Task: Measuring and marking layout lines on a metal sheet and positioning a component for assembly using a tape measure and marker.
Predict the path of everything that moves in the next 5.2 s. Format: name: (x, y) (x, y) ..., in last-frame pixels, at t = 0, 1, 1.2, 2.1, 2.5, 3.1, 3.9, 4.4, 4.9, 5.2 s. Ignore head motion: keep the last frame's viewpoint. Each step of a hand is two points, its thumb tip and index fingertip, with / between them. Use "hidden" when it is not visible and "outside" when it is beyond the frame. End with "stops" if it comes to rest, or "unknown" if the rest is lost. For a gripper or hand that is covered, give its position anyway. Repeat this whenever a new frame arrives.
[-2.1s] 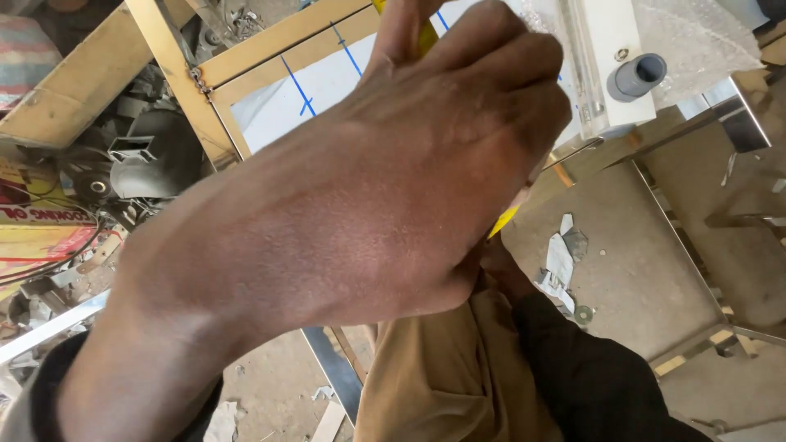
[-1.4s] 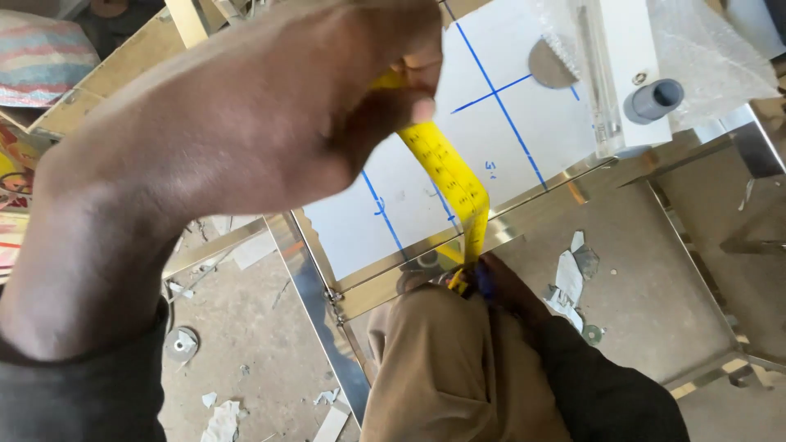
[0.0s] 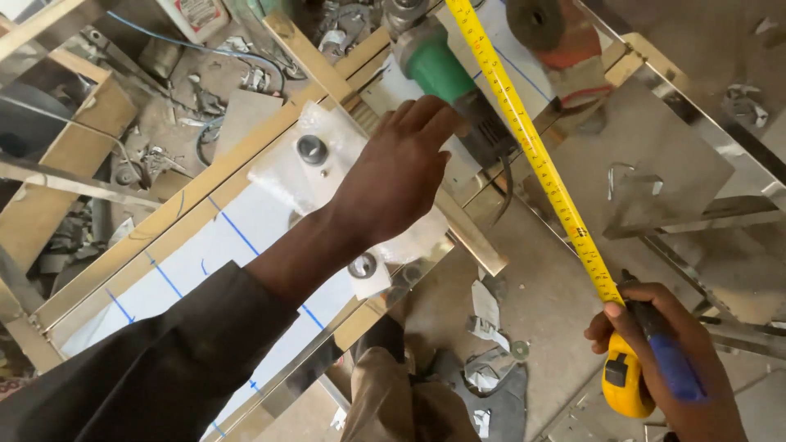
yellow tape measure: (624, 374) (606, 167) (622, 155) (596, 122) (574, 107) (596, 95) (675, 105) outside (507, 40) (520, 36)
black marker with blue cap: (661, 344) (630, 140) (650, 129) (612, 99) (592, 77) (613, 65) (701, 83) (610, 97) (581, 101) (608, 102)
round shiny metal fitting: hidden outside outside outside (196, 176) (208, 231) (208, 231) hidden hidden hidden
green angle grinder: (445, 76) (431, 65) (440, 79) stops
orange work glove: (575, 49) (575, 49) (575, 49) (575, 49) (575, 49) (575, 49) (607, 21) (598, 24) stops
dark abrasive disc: (536, 17) (536, 17) (536, 17) (536, 17) (536, 17) (536, 17) (570, 4) (564, 19) stops
left hand: (434, 155)/(468, 131) (454, 124)/(477, 86) (489, 98)/(499, 54) outside (231, 162)/(198, 130) (343, 62)/(323, 25) outside outside outside outside
right hand: (610, 311)/(616, 312) (600, 125)/(599, 128) (618, 111)/(618, 114) (585, 80)/(584, 90) (560, 64)/(563, 71) (585, 52)/(586, 61) (675, 66)/(670, 71) (602, 83)/(598, 85) (582, 108)/(577, 83) (603, 105)/(605, 91)

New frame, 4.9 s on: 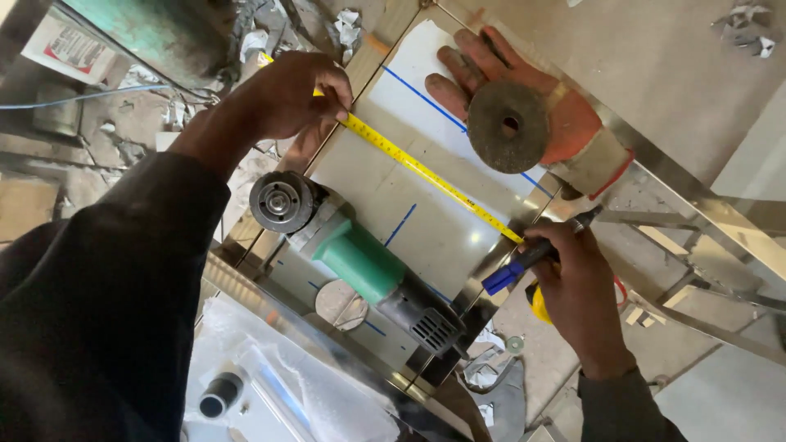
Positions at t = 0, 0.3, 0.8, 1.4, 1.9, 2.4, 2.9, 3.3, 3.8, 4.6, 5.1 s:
yellow tape measure: (436, 182) (452, 172) (448, 163) (436, 156) (409, 139) (406, 137) (392, 127) (394, 132) (432, 153) stops
black marker with blue cap: (536, 254) (570, 248) (559, 249) (563, 264) (498, 214) (468, 194) (448, 160) (426, 165) (555, 248) (548, 251) (545, 249)
left hand: (338, 101)/(343, 110) (338, 87)/(346, 95) (348, 84)/(359, 99) (339, 91)/(341, 93) (344, 90)/(350, 94) (336, 86)/(348, 91) (338, 85)/(349, 91) stops
right hand: (538, 260)/(529, 230) (564, 249)/(565, 233) (556, 241)/(560, 232) (537, 222)/(538, 196) (453, 186)/(463, 158) (424, 164)/(432, 146) (401, 146)/(422, 141) (407, 147)/(410, 127) (541, 216)/(562, 213) (522, 229)/(547, 219) (521, 227)/(545, 217)

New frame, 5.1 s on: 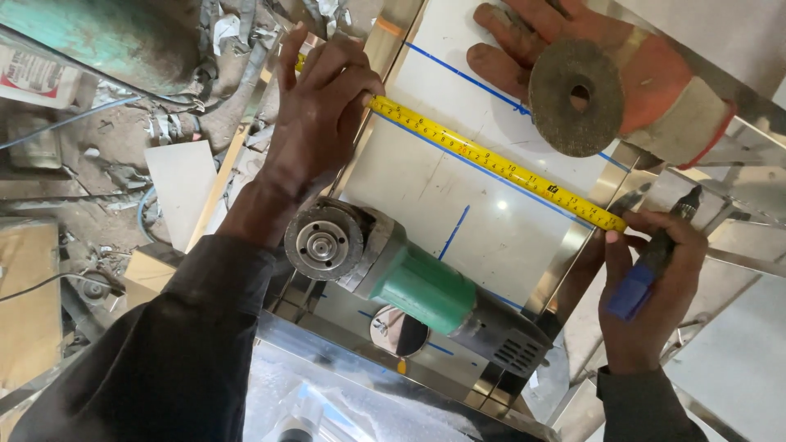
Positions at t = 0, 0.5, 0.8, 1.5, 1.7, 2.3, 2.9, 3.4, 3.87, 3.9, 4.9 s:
yellow tape measure: (491, 162) (471, 149) (413, 119) (403, 113) (404, 114) (405, 115) (403, 113) (397, 110) (418, 109) stops
black marker with blue cap: (653, 258) (631, 243) (513, 160) (467, 157) (470, 159) (469, 158) (465, 156) (475, 153) (466, 154) stops
left hand: (363, 82)/(379, 95) (365, 83)/(379, 90) (365, 81)/(379, 88) (361, 84)/(375, 91) (358, 80)/(376, 92) (359, 80)/(375, 90) (359, 81)/(375, 90) (358, 84)/(378, 89) (363, 71)/(381, 77) stops
right hand: (615, 231)/(648, 217) (578, 219)/(570, 190) (460, 146)/(479, 141) (427, 144)/(433, 130) (429, 142)/(434, 133) (432, 143)/(435, 133) (424, 146)/(432, 131) (437, 135)/(442, 127) (430, 139)/(438, 128) stops

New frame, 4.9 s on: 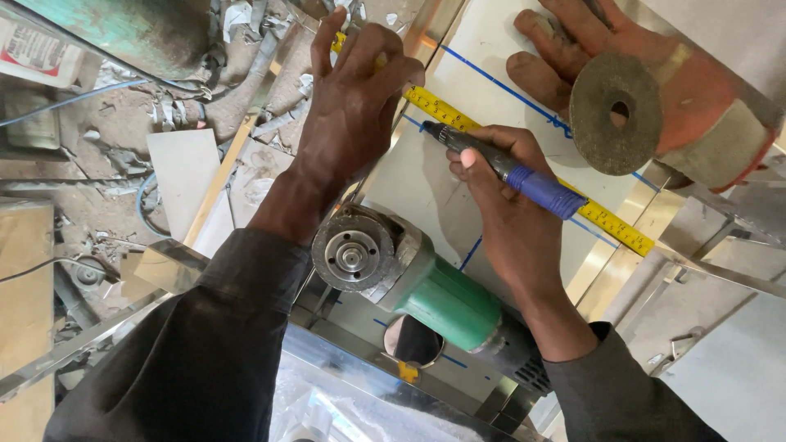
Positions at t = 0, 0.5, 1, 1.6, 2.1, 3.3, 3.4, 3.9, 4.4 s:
yellow tape measure: (450, 117) (463, 132) (527, 194) (539, 196) (543, 201) (547, 193) stops
black marker with blue cap: (504, 168) (566, 196) (748, 284) (715, 285) (714, 298) (698, 284) stops
left hand: (400, 76)/(417, 81) (400, 78)/(414, 87) (423, 110)/(435, 117) (433, 108)/(444, 116) (430, 103)/(439, 122) (435, 100)/(442, 116) (436, 100)/(442, 114) stops
right hand: (465, 156)/(470, 141) (527, 178)/(522, 145) (728, 252)/(748, 239) (666, 258)/(719, 246) (666, 271)/(715, 256) (646, 280)/(689, 255) (648, 278)/(689, 255) (653, 273)/(686, 253) (656, 267)/(691, 252)

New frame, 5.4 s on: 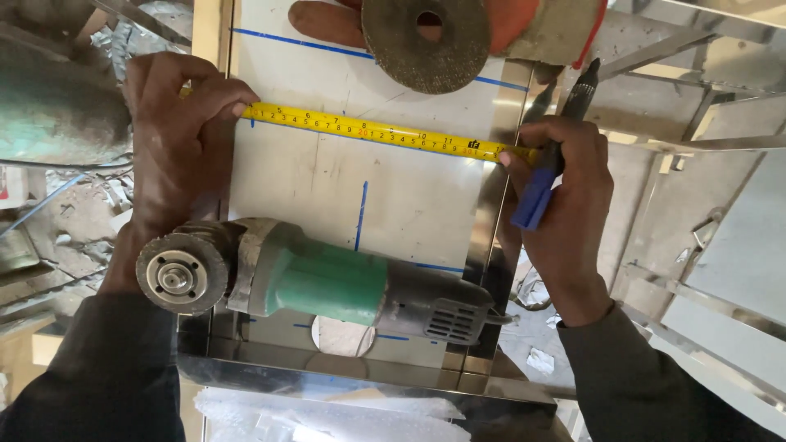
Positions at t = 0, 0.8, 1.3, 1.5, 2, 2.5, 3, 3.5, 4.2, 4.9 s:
yellow tape measure: (375, 133) (370, 129) (366, 125) (378, 126) (337, 116) (352, 113) (350, 115) (348, 114) (350, 114) (335, 181)
black marker with blue cap: (554, 150) (534, 141) (537, 138) (541, 136) (545, 136) (602, 147) (615, 215) (596, 207) (605, 207) (659, 201)
left hand: (233, 88)/(248, 90) (233, 84)/(250, 92) (224, 96)/(231, 76) (324, 116)/(329, 124) (485, 151)/(492, 147) (472, 141)/(494, 140) (469, 143)/(491, 140) (468, 144)/(489, 142) (469, 144)/(489, 141) (446, 213)/(468, 195)
right hand: (513, 147)/(529, 135) (495, 147)/(503, 133) (501, 151)/(504, 132) (509, 145)/(507, 129) (516, 160)/(515, 125) (549, 153)/(572, 99) (564, 173)/(556, 164) (547, 171)/(542, 165) (554, 173)/(550, 170) (582, 158)/(587, 160)

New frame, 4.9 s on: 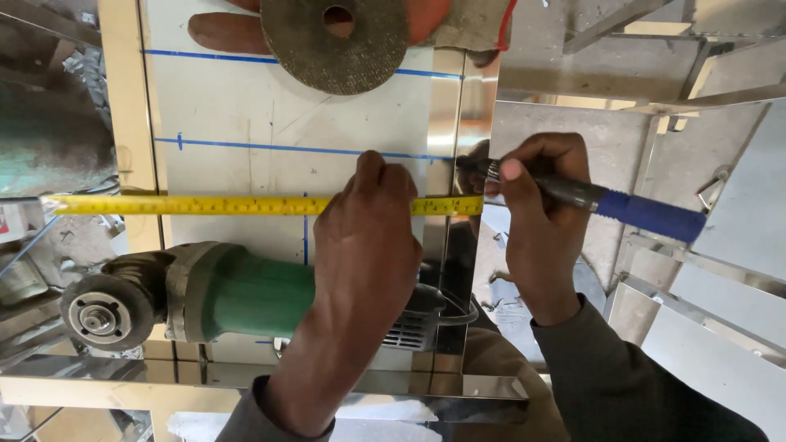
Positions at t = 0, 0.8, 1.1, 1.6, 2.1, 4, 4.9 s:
yellow tape measure: (264, 205) (262, 190) (260, 192) (260, 194) (261, 193) (531, 146) hidden
black marker with blue cap: (589, 199) (540, 180) (536, 185) (535, 187) (536, 191) (553, 133) hidden
right hand: (507, 159)/(517, 159) (458, 155)/(469, 153) (459, 159)/(467, 156) (459, 159)/(467, 156) (458, 162)/(473, 155) (528, 110)/(511, 114) unknown

